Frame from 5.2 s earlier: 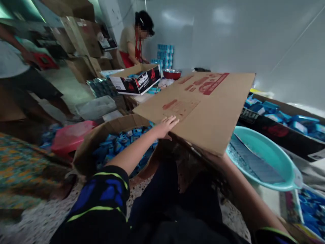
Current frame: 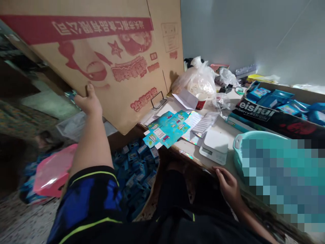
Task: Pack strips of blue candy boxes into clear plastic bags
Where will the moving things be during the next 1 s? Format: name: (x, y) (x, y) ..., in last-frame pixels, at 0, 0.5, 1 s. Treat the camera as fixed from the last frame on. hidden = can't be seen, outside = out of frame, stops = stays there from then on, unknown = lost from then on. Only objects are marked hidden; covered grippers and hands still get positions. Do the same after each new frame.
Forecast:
flattened cardboard box with red print: (117, 53) (123, 58) (129, 63)

